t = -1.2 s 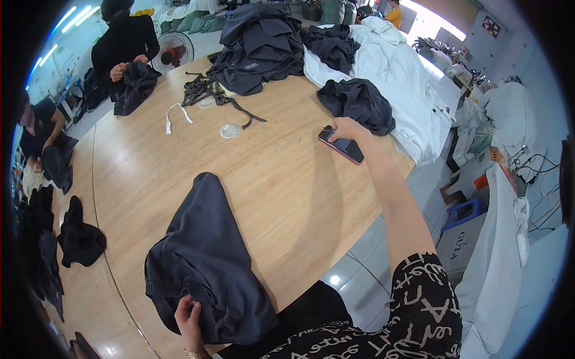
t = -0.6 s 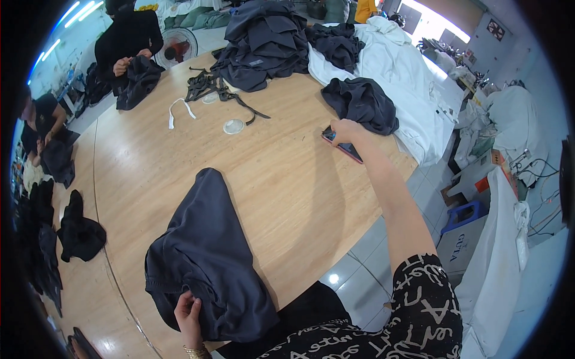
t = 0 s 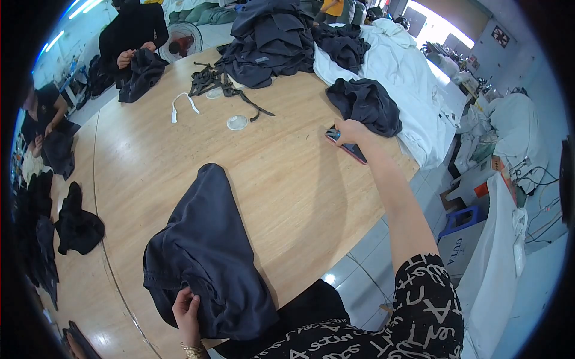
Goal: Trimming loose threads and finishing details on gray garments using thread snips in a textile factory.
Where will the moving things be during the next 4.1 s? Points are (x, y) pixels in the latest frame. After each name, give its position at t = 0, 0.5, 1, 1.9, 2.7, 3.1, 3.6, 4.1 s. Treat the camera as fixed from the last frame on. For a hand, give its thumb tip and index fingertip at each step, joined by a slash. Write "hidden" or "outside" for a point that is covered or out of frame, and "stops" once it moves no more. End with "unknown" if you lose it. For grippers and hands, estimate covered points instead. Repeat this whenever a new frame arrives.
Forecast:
dark gray shorts: (208, 258) (208, 263) (199, 271) (201, 272) (198, 271) (198, 270) (202, 269) (215, 272)
blue-handled thread snips: (333, 134) (332, 133) (251, 266) (246, 267) (243, 285) (242, 285) (259, 269) (260, 255)
left hand: (197, 296)/(191, 288) (208, 299)/(208, 296) (197, 297)/(195, 281) (217, 288)/(216, 278) (213, 288)/(222, 286) (214, 287)/(223, 287) (217, 290)/(226, 293) (224, 286)/(218, 285)
right hand: (337, 146)/(338, 130) (327, 137)/(336, 131) (232, 271)/(232, 266) (227, 273)/(236, 271) (240, 291)/(238, 280) (240, 290)/(238, 279) (240, 287)/(242, 275) (238, 264)/(234, 246)

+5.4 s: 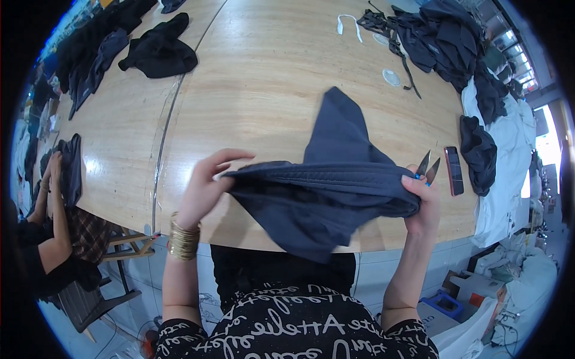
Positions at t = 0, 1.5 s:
blue-handled thread snips: (426, 173) (339, 220)
left hand: (230, 178)/(247, 158) (298, 203)/(301, 200)
right hand: (404, 179)/(407, 178) (315, 211)/(318, 204)

